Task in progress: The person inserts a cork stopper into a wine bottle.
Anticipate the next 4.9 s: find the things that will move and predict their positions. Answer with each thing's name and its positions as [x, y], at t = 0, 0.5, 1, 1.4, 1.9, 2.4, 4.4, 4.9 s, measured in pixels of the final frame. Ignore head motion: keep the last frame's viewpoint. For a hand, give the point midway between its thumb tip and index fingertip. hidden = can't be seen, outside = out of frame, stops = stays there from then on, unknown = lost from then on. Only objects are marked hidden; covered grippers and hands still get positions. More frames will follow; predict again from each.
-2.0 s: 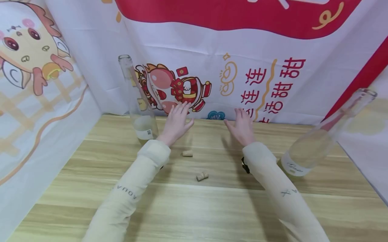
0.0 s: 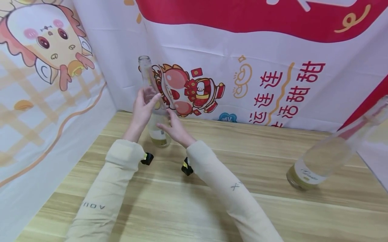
clear glass wine bottle: [155, 110] [160, 120] [172, 134] [180, 143] [180, 148] stops
cork stopper: [198, 153] [198, 153] [198, 153] [198, 153] [198, 153] [198, 153] [195, 71] [178, 84]
left hand: [154, 91] [160, 103] [174, 118] [184, 129] stops
right hand: [160, 116] [162, 126] [173, 142] [177, 152] [188, 154] [194, 149] [192, 67] [172, 75]

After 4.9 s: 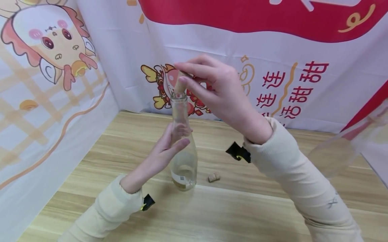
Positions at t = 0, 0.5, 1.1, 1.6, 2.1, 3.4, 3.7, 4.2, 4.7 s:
clear glass wine bottle: [183, 149] [182, 148] [183, 149] [183, 148] [183, 148] [176, 100] [178, 99] stops
cork stopper: [181, 84] hidden hidden [178, 90] [178, 90] [166, 38] [173, 40] [176, 49] [177, 48]
left hand: [185, 131] [185, 132] [185, 132] [185, 129] [185, 131] [176, 84] [179, 80] [179, 79] [172, 93]

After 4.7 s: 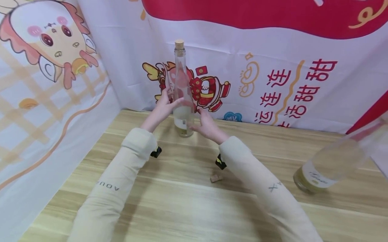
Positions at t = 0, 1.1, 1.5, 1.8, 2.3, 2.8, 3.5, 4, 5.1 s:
clear glass wine bottle: [342, 155] [342, 155] [342, 155] [342, 155] [342, 155] [342, 155] [341, 152] [317, 153] [265, 162]
left hand: [174, 92] [213, 145] [238, 151] [258, 154] [298, 154] [315, 152] [326, 160] [296, 165] [251, 174]
right hand: [191, 116] [240, 162] [276, 174] [299, 175] [368, 143] [374, 137] [342, 138] [312, 140] [259, 154]

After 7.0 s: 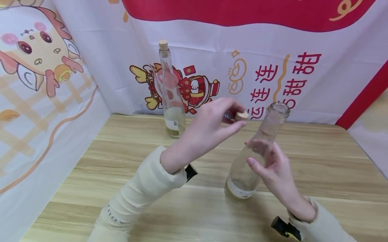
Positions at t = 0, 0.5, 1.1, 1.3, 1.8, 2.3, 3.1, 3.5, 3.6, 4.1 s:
clear glass wine bottle: [252, 160] [252, 161] [252, 161] [252, 161] [252, 161] [252, 161] [254, 159] [275, 149] [290, 146] hidden
cork stopper: [241, 116] [270, 88] [284, 100] [284, 101] [286, 104] [281, 103] [281, 104] [317, 90] [345, 84] hidden
left hand: [241, 119] [273, 91] [287, 104] [285, 106] [283, 109] [266, 121] [243, 176] [259, 171] [270, 168] unknown
right hand: [246, 149] [246, 150] [247, 151] [247, 151] [247, 150] [246, 150] [247, 150] [269, 140] [283, 135] unknown

